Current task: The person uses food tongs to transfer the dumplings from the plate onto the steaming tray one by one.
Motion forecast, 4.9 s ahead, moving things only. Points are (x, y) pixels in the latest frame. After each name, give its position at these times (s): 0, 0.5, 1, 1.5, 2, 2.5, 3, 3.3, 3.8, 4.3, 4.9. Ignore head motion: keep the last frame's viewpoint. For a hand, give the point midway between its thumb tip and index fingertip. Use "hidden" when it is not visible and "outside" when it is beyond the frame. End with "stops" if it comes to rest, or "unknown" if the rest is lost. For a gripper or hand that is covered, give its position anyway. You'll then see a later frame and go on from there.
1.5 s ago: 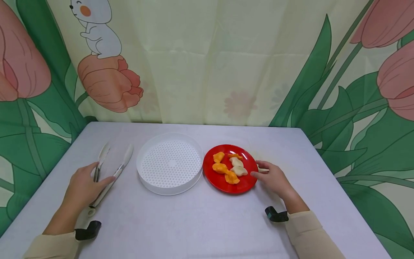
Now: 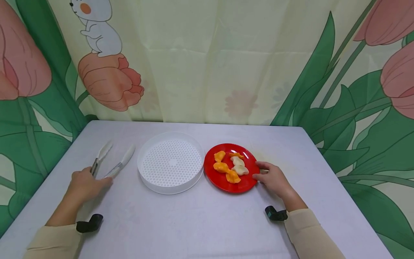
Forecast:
metal tongs with white tips: (105, 168) (106, 160) (112, 158) (129, 155) (156, 165) (173, 171) (191, 177) (197, 177) (201, 177) (200, 178) (198, 174)
left hand: (101, 176) (102, 167) (115, 163) (128, 159) (154, 167) (172, 173) (192, 178) (199, 180) (204, 181) (203, 181) (199, 177)

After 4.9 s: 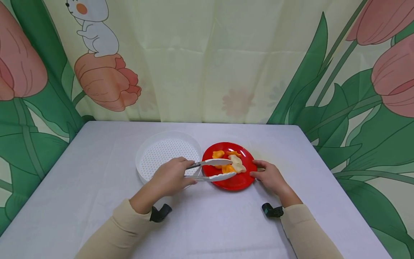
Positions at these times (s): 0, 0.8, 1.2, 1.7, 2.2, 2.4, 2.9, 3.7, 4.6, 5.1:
metal tongs with white tips: (196, 171) (184, 163) (180, 162) (185, 169) (189, 169) (191, 171) (194, 174) (194, 172) (192, 169) (181, 158)
orange dumpling: (228, 169) (218, 159) (215, 170) (215, 170) (215, 170) (216, 172) (219, 174) (218, 172) (222, 167) (213, 151)
left hand: (197, 176) (184, 166) (180, 166) (187, 172) (190, 174) (192, 177) (196, 179) (196, 176) (193, 172) (181, 160)

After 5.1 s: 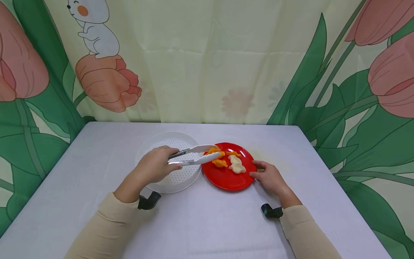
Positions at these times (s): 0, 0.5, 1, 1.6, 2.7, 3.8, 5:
metal tongs with white tips: (181, 158) (167, 154) (154, 151) (147, 150) (146, 152) (178, 157) (201, 171)
orange dumpling: (213, 151) (199, 144) (184, 137) (172, 136) (168, 140) stops
left hand: (181, 161) (167, 156) (155, 154) (147, 153) (144, 156) (177, 160) (204, 175)

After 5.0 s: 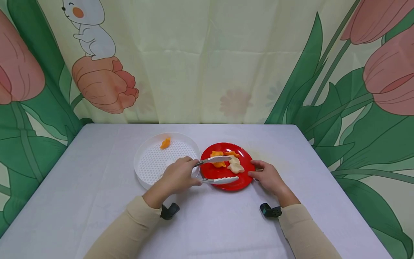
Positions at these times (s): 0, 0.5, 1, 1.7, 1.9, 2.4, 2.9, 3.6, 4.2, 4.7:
metal tongs with white tips: (199, 171) (204, 170) (206, 171) (203, 168) (198, 166) (180, 158) (161, 153) (152, 152) stops
white dumpling: (236, 168) (236, 168) (236, 168) (237, 165) (233, 161) (215, 149) (193, 141) (183, 140) (177, 140) (176, 141)
left hand: (202, 176) (206, 174) (208, 175) (204, 172) (199, 169) (182, 161) (162, 156) (153, 155) (149, 156) (149, 156)

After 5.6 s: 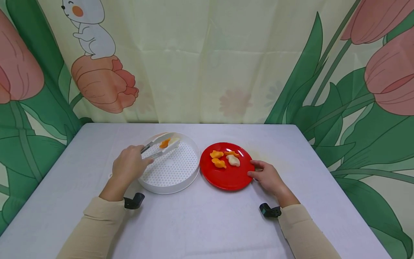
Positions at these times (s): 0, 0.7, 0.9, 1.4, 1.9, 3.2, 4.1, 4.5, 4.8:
metal tongs with white tips: (149, 151) (160, 153) (165, 157) (178, 162) (186, 166) (193, 164) (191, 162) (179, 153) (166, 148)
orange dumpling: (219, 163) (219, 163) (219, 163) (219, 163) (219, 163) (218, 163) (218, 159) (207, 147) (195, 138)
left hand: (148, 155) (160, 155) (165, 158) (178, 164) (188, 169) (195, 168) (193, 165) (179, 156) (167, 151)

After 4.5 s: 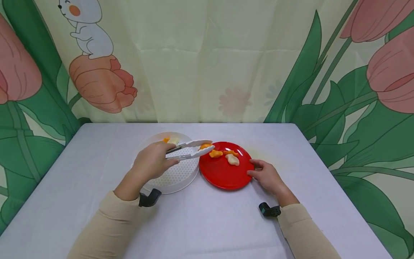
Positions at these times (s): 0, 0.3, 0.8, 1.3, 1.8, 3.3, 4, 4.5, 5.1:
metal tongs with white tips: (178, 153) (165, 148) (156, 150) (156, 151) (157, 151) (158, 150) (164, 151) (179, 156) (195, 161)
orange dumpling: (206, 147) (194, 138) (182, 139) (181, 141) (180, 141) (184, 146) stops
left hand: (178, 156) (167, 151) (156, 152) (156, 153) (157, 153) (159, 152) (168, 153) (181, 159) (196, 164)

